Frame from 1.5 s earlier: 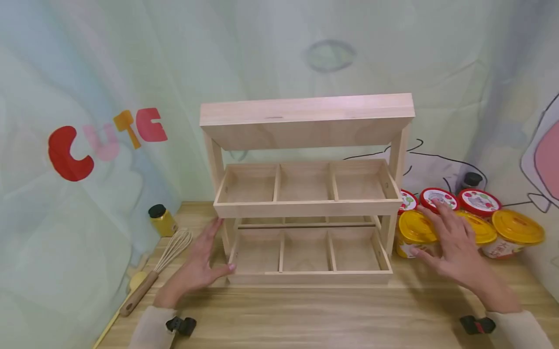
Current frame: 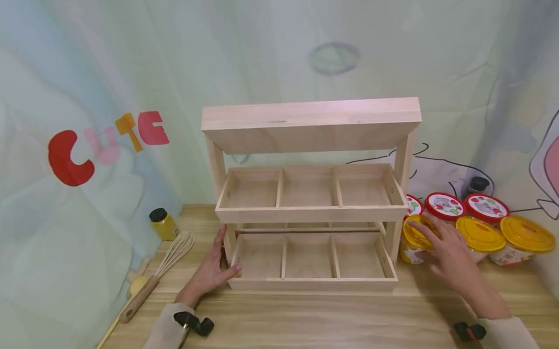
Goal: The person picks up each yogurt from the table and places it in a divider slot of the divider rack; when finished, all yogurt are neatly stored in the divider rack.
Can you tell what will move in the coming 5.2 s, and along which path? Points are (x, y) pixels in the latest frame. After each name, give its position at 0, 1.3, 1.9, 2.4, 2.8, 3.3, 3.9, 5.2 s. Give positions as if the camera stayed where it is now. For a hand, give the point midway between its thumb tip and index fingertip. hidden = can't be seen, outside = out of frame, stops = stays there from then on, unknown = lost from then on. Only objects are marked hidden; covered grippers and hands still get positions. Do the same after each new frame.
yellow-lidded yogurt cup with yellow label: (418, 239) (421, 245) (407, 249) (394, 254) (378, 255) (356, 255) (328, 256) (277, 251)
right hand: (401, 238) (404, 245) (390, 251) (377, 253) (360, 256) (339, 257) (313, 258) (262, 251)

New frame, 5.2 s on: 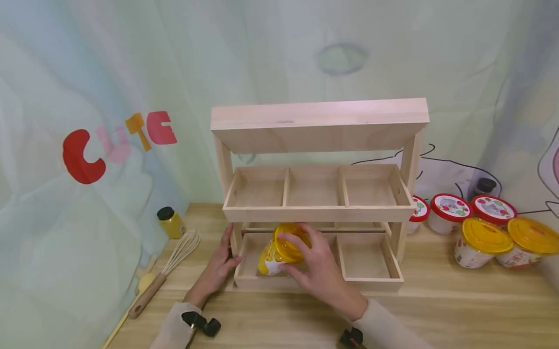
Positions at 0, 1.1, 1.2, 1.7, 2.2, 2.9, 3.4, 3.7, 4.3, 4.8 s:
yellow-lidded yogurt cup with yellow label: (283, 250) (265, 250) (263, 250) stops
right hand: (269, 250) (243, 252) (242, 251) (239, 252) (262, 252) (304, 259) (323, 255) (332, 256) (361, 255) (394, 246)

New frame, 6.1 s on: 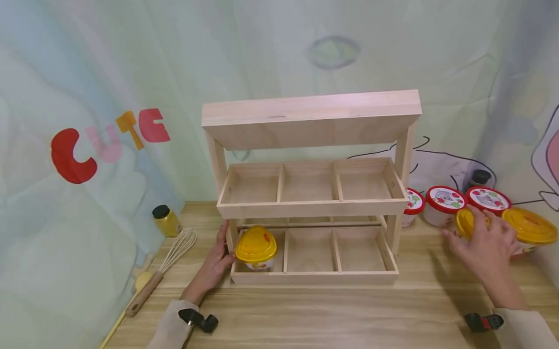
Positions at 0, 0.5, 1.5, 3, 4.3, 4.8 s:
yellow-lidded yogurt cup with red fruit label: (474, 234) (474, 235) (466, 240) (433, 243) (386, 246) (371, 245)
right hand: (445, 220) (447, 218) (443, 228) (415, 233) (374, 241) (360, 240)

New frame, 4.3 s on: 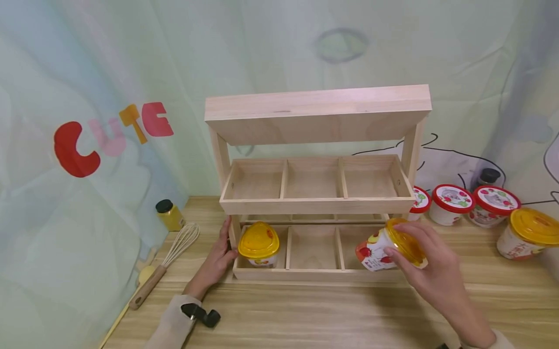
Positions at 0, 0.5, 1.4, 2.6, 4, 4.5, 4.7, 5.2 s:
yellow-lidded yogurt cup with red fruit label: (391, 246) (376, 245) (351, 241) (319, 240) (311, 244) stops
right hand: (379, 240) (364, 239) (337, 237) (297, 246) (290, 252) (321, 252) (338, 251) (381, 246)

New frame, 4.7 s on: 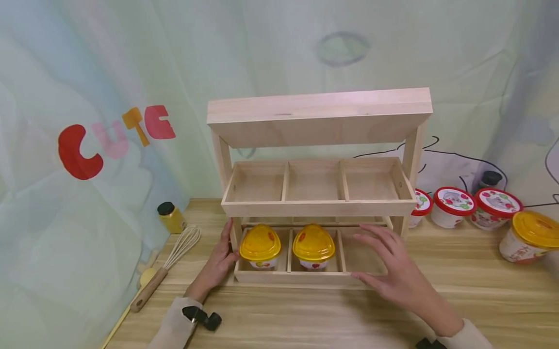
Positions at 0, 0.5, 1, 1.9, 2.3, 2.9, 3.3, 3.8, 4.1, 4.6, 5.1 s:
yellow-lidded yogurt cup with orange label: (531, 237) (531, 237) (531, 237) (531, 237) (531, 237) (522, 235) (519, 236) (518, 237) (518, 237) (517, 238) (504, 244)
right hand: (340, 253) (383, 248) (417, 243) (477, 237) (492, 233) (501, 228) (511, 229) (506, 227) (507, 229) (509, 233) (497, 229)

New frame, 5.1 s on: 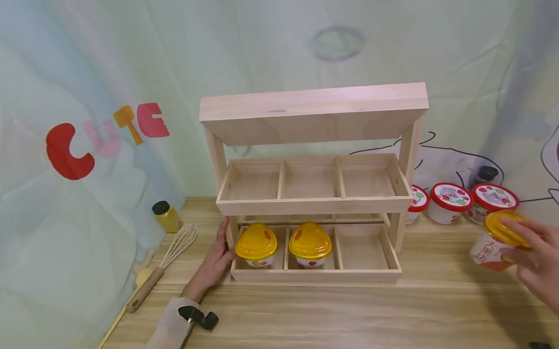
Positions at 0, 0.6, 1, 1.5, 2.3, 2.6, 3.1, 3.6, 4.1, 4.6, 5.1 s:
yellow-lidded yogurt cup with orange label: (500, 240) (485, 245) (467, 247) (446, 248) (407, 250) (397, 247) (382, 243) (371, 240) (367, 239) stops
right hand: (493, 225) (476, 229) (456, 241) (436, 247) (396, 250) (385, 246) (368, 240) (357, 242) (350, 245) (348, 244) (368, 246)

